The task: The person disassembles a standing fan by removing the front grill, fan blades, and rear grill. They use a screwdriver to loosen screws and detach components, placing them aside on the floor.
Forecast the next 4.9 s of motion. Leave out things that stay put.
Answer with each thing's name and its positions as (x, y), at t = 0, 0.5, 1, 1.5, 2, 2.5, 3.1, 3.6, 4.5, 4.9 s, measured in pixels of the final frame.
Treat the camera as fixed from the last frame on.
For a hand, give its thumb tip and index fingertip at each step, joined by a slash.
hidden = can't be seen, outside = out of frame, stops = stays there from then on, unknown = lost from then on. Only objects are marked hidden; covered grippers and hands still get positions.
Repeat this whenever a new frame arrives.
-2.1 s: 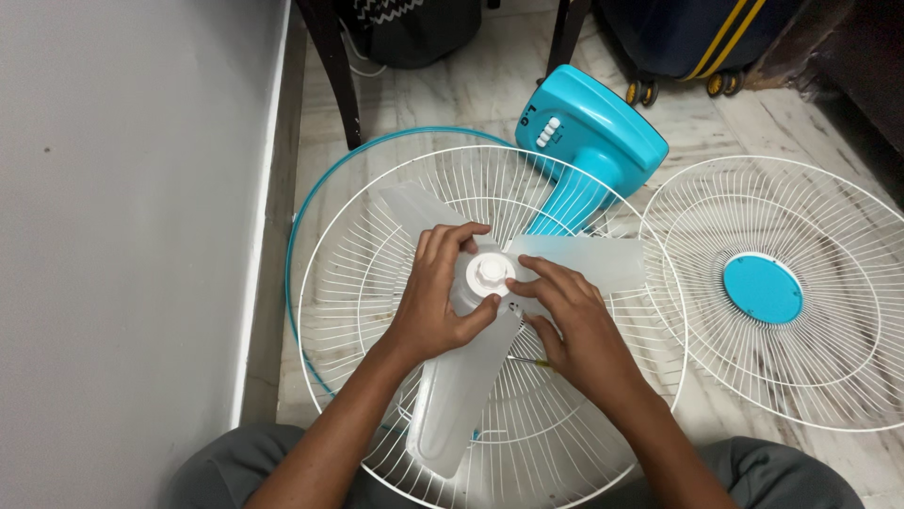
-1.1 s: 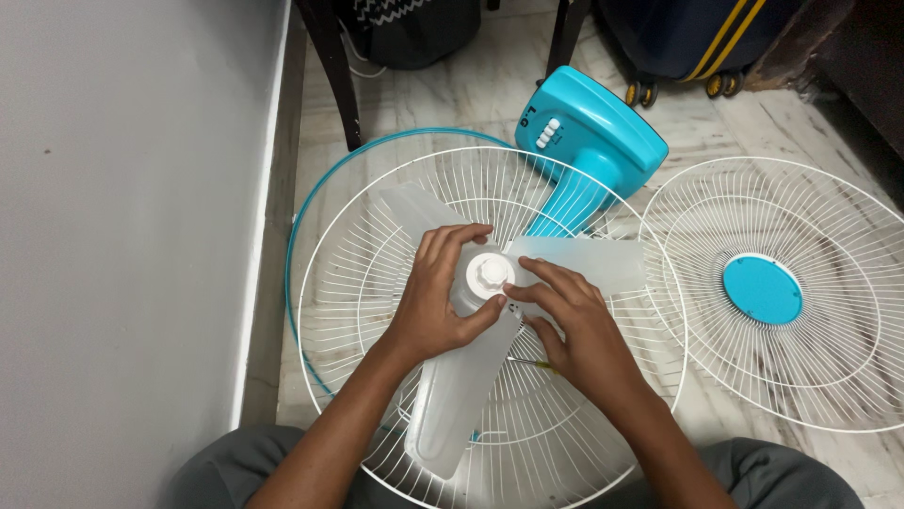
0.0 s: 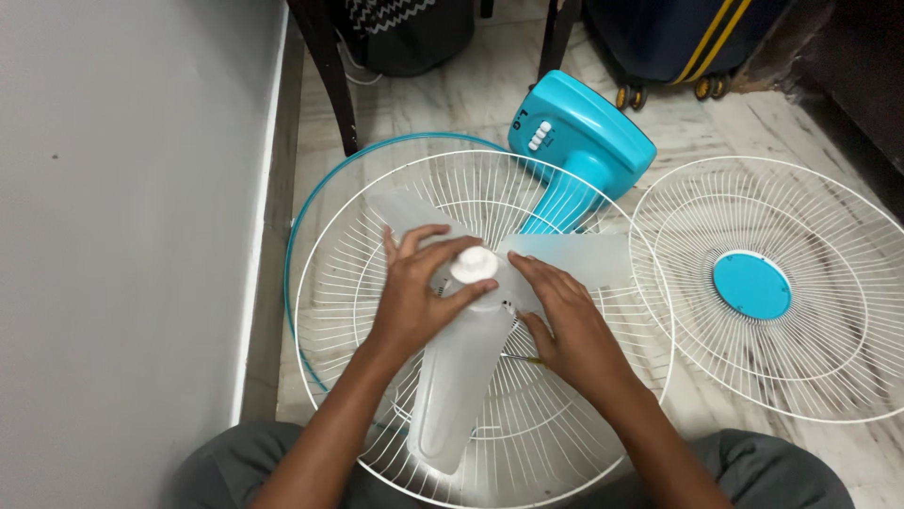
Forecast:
round white blade cap: (475, 264) (483, 254) (585, 261) (726, 267) (701, 286) stops
translucent three-blade fan rotor: (476, 287) (480, 276) (502, 276) (502, 276) (484, 274) (489, 278) (483, 278) (481, 274) (625, 188) (822, 189)
left hand: (497, 292)/(479, 249) (476, 255)/(488, 239) (489, 263)/(494, 239) (440, 253)/(440, 237) (438, 250)/(422, 265) (472, 262)/(463, 278) (478, 265)/(468, 283) (479, 265)/(473, 281) (422, 233)/(432, 248) (475, 292)/(477, 261)
right hand: (520, 319)/(512, 254) (511, 314)/(523, 246) (604, 266)/(610, 247) (730, 281)/(730, 277) (702, 298)/(703, 301) (660, 255)/(657, 234) (575, 328)/(584, 254) (579, 323)/(592, 247) (709, 294)/(774, 217) (807, 292)/outside

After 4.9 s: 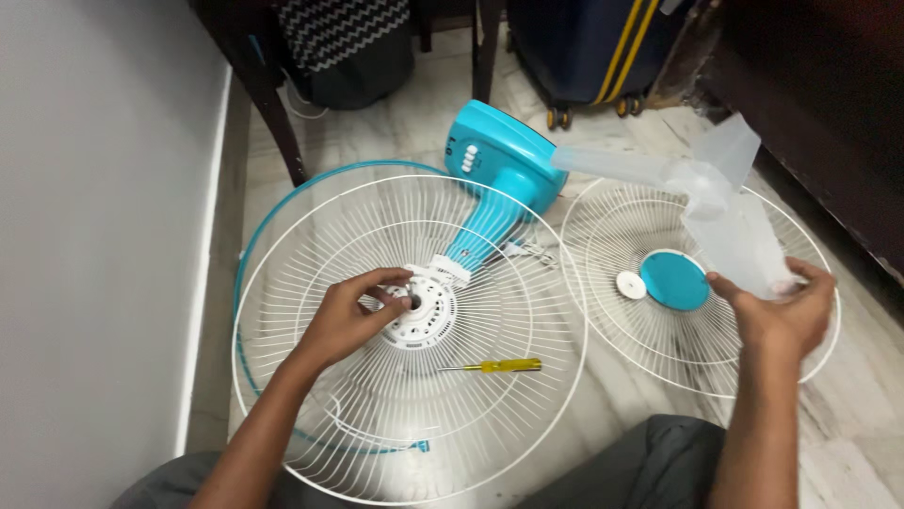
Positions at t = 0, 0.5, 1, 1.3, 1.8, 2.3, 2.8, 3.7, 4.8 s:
translucent three-blade fan rotor: (706, 191) (694, 255) (681, 261) (675, 259) (667, 263) stops
left hand: (408, 306)/(410, 277) (411, 312)/(413, 292) (410, 314)/(414, 296) (410, 315)/(410, 286) (405, 332)/(405, 290) (395, 308)/(406, 292) (399, 357)/(411, 271) (406, 389)/(408, 276) (408, 386)/(408, 273)
right hand: (706, 281)/(792, 267) (680, 306)/(747, 308) (662, 316)/(729, 318) (664, 311)/(726, 315) (458, 312)/(466, 283) (392, 348)/(432, 309) (402, 327)/(430, 294) (413, 337)/(413, 303) (395, 320)/(433, 301)

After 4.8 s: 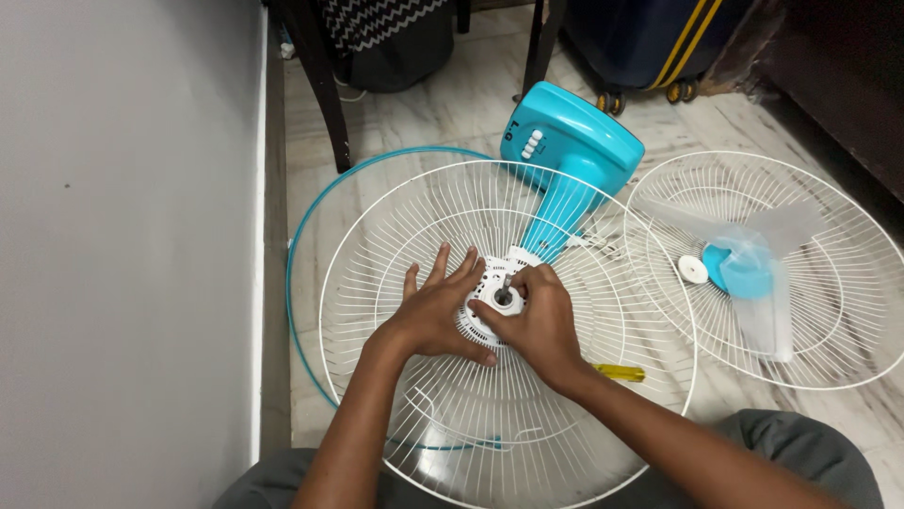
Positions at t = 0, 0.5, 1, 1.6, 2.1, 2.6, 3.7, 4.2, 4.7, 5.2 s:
right hand: (475, 308)/(512, 290) (483, 321)/(495, 282) (503, 327)/(483, 284) (471, 307)/(515, 293) (483, 321)/(501, 284) (500, 328)/(490, 274) (503, 328)/(482, 288) (468, 323)/(514, 285) (495, 327)/(490, 285) (483, 318)/(520, 285)

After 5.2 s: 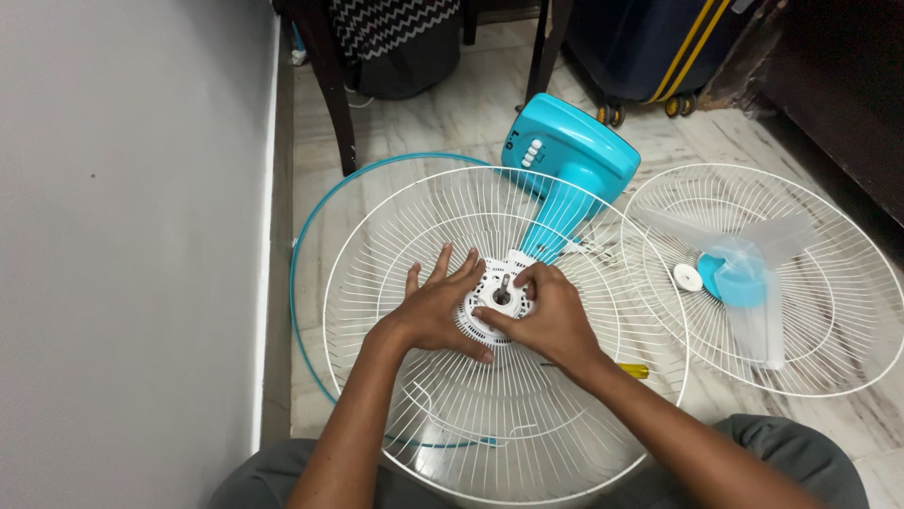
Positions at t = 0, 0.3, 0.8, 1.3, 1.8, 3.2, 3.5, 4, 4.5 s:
right hand: (483, 319)/(520, 288) (473, 314)/(513, 284) (506, 326)/(488, 289) (476, 319)/(518, 288) (490, 327)/(493, 285) (514, 324)/(484, 287) (487, 321)/(519, 280) (486, 322)/(501, 281) (512, 320)/(489, 277)

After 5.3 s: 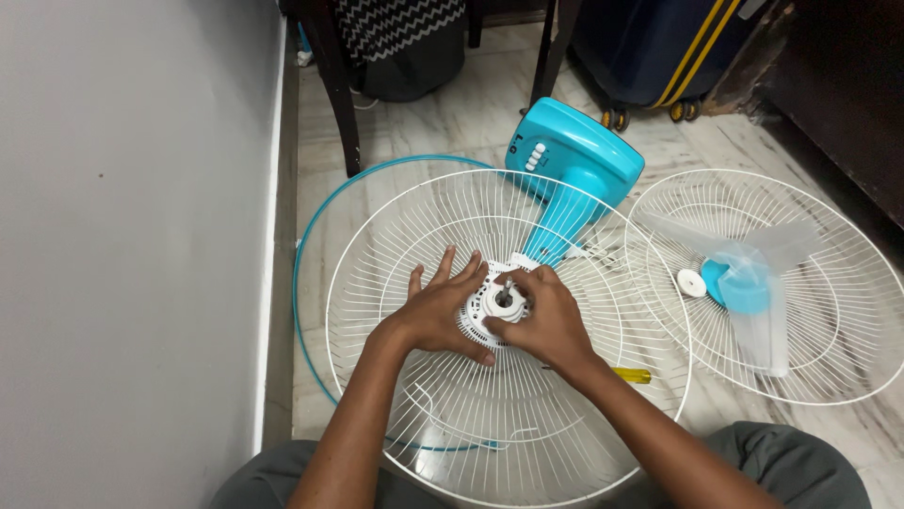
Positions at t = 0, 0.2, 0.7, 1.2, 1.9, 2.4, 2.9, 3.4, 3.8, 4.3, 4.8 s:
right hand: (490, 326)/(502, 283) (501, 328)/(490, 287) (504, 319)/(508, 265) (482, 319)/(511, 282) (492, 318)/(513, 274) (488, 322)/(501, 279) (506, 324)/(505, 273) (494, 324)/(495, 283) (496, 329)/(495, 261) (489, 326)/(506, 286) (507, 329)/(494, 273)

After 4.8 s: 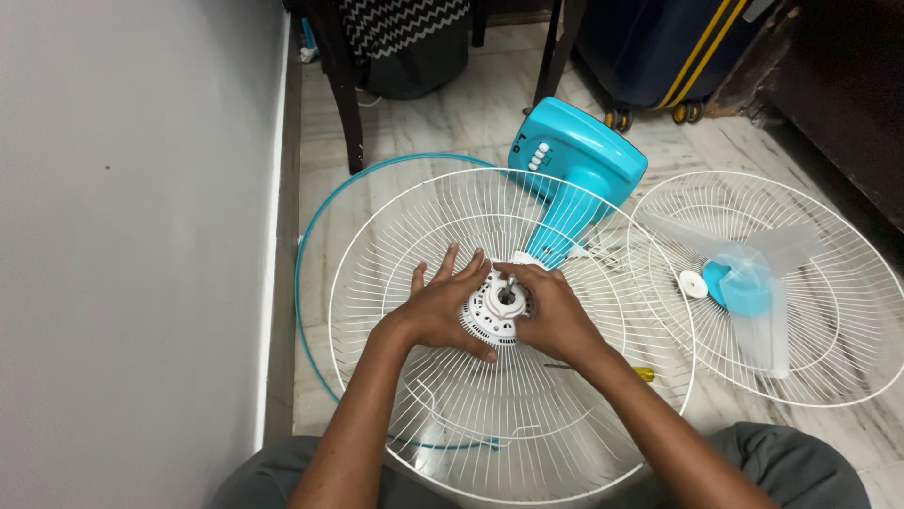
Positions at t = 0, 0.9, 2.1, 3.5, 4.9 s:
white plastic grill lock nut: (506, 297) (508, 296) (507, 295) (507, 297) (519, 274)
right hand: (510, 327)/(498, 270) (504, 324)/(492, 279) (491, 323)/(514, 263) (475, 313)/(521, 294) (514, 305)/(516, 243)

